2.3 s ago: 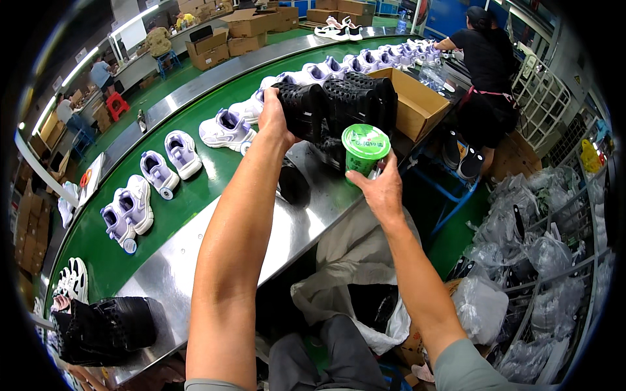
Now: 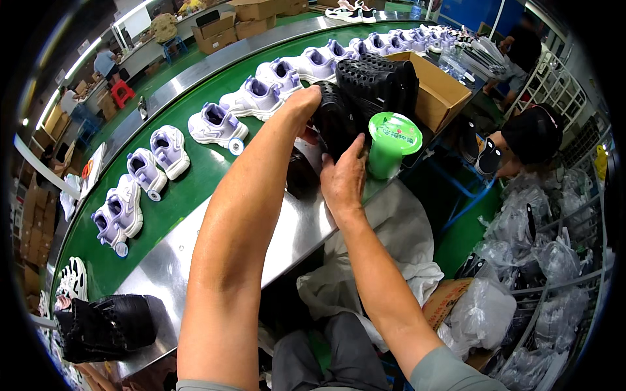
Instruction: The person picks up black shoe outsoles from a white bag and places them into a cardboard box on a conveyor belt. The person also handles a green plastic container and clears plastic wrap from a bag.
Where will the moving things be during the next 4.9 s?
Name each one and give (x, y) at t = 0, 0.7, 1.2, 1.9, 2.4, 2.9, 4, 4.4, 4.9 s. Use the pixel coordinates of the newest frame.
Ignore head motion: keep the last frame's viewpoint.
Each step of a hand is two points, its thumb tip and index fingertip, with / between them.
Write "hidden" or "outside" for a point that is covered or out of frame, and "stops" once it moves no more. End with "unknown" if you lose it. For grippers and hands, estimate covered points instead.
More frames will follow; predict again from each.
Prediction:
short stack of black perforated shoe parts: (300, 173) (304, 147) (312, 145) stops
stack of black perforated shoe parts: hidden hidden hidden hidden (394, 301) (391, 301) (396, 300) (387, 271) (307, 146)
left hand: (320, 91)/(325, 109) (304, 165)/(284, 130) (333, 74)/(314, 72) (288, 174)/(281, 159) (276, 251)/(263, 210) (277, 252)/(262, 208) (272, 259)/(261, 216) (362, 301)/(360, 244) (294, 172)/(288, 157)

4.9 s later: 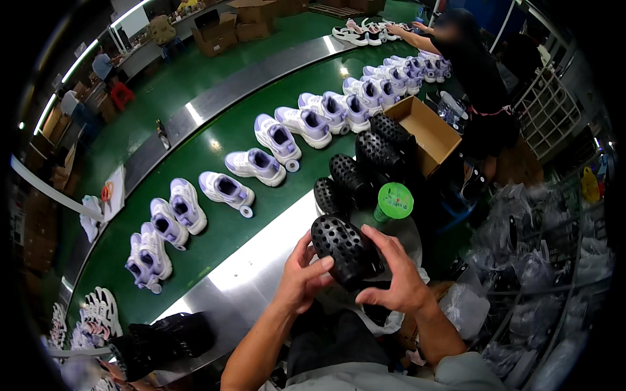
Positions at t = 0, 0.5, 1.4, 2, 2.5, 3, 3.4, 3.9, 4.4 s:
stack of black perforated shoe parts: (344, 250) (344, 174) (350, 177) stops
stack of black perforated shoe parts: hidden hidden hidden (282, 381) (282, 381) (287, 375) (290, 371) (287, 371) (292, 375)
left hand: (335, 261)/(321, 229) (337, 159)/(331, 159) (332, 221)/(319, 211) (325, 374)/(326, 376) (305, 376)/(306, 377) (288, 380)/(292, 381) (296, 372)/(295, 373) (289, 371)/(290, 375) (303, 375)/(297, 383)
right hand: (353, 294)/(368, 230) (351, 203)/(357, 160) (359, 194)/(371, 157) (342, 330)/(331, 324) (349, 322)/(342, 306) (338, 313)/(330, 302) (333, 315)/(327, 302) stops

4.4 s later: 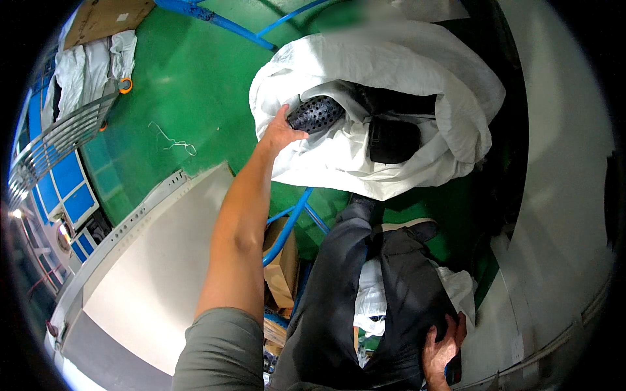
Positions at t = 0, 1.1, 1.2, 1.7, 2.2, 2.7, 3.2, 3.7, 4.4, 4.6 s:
stack of black perforated shoe parts: (315, 114) (303, 115) (294, 115) (355, 230) hidden hidden outside outside outside outside
left hand: (308, 137)/(285, 108) (296, 142)/(280, 117) (290, 145)/(277, 118) (331, 286)/(328, 220) unknown
right hand: (435, 328)/(449, 318) (437, 327)/(450, 317) (436, 325)/(450, 314) (344, 321)/(430, 218) unknown

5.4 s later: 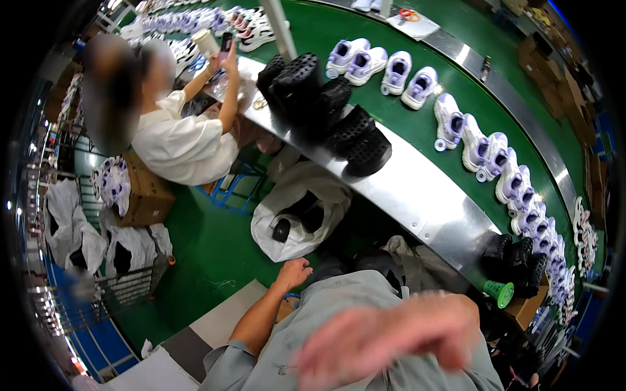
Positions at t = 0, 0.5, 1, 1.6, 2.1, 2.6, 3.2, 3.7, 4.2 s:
left hand: (310, 271)/(305, 265) (306, 317)/(310, 319) (327, 320)/(329, 321) (338, 299)/(341, 303) (259, 287)/(262, 286) (217, 279)/(220, 279) (174, 268)/(178, 268) (173, 263)/(178, 263) (171, 259)/(177, 260)
right hand: (459, 325)/(345, 337) (271, 380)/outside (223, 286)/(215, 275) (239, 254)/(237, 246) (201, 212)/(200, 210) (136, 225)/(138, 220) (70, 210)/(66, 203) (49, 203)/(44, 199) (53, 200)/(49, 194)

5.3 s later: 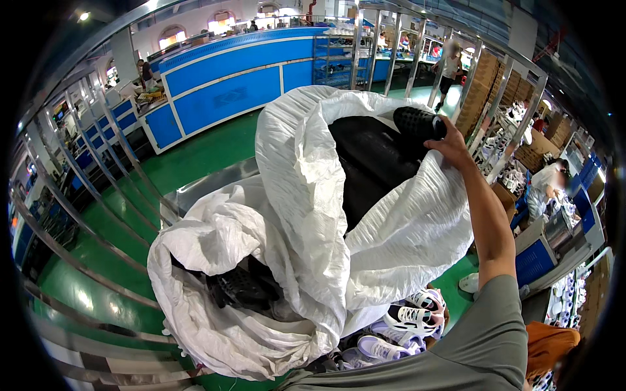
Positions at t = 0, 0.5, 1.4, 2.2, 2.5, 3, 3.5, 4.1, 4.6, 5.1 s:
large white woven sack: (362, 195) (362, 195) (365, 211) (360, 200) (356, 192) (349, 191) (347, 196) (342, 204) stops
thick stack of black perforated shoe parts: hidden hidden (311, 231) (311, 231) (301, 220) (294, 217) (283, 234) (228, 252) (211, 287) outside
left hand: outside outside (286, 248)/(283, 235) (307, 240)/(306, 234) (292, 230)/(278, 213) (284, 226)/(263, 209) (293, 246)/(279, 218) (291, 236)/(266, 187) (205, 283)/(233, 262) outside/(186, 390)
right hand: (426, 145)/(435, 118) (423, 144)/(433, 115) (416, 265)/(417, 256) (315, 206)/(330, 188) (294, 194)/(313, 178) (289, 197)/(306, 172) (294, 196)/(307, 179) (341, 172)/(326, 186) (314, 262)/(299, 259) (238, 369)/(235, 350)

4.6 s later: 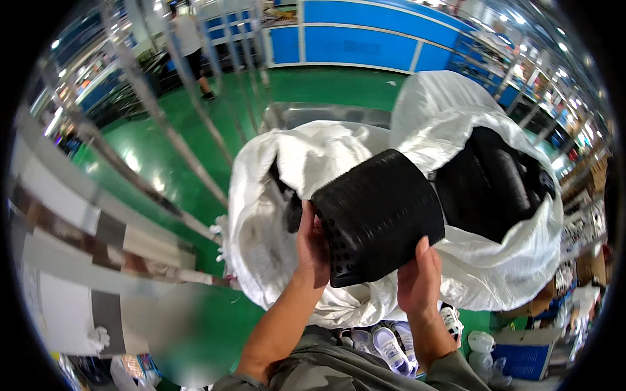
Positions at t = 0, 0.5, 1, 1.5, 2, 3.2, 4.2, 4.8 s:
thick stack of black perforated shoe parts: (377, 217) (166, 390) outside outside outside (289, 345) (198, 368) outside
stack of black perforated shoe parts: hidden hidden hidden hidden hidden (469, 224) (390, 275) hidden
left hand: (305, 205)/(342, 198) (197, 349)/(206, 301) outside/(165, 384) outside/(173, 374) (224, 377)/(225, 346) (285, 332)/(285, 285) (237, 359)/(230, 312) outside
right hand: (425, 240)/(408, 229) (284, 306)/(286, 284) (191, 367)/(195, 382) outside/(169, 369) (249, 380)/(258, 334) (467, 269)/(490, 239) (370, 310)/(352, 282) unknown

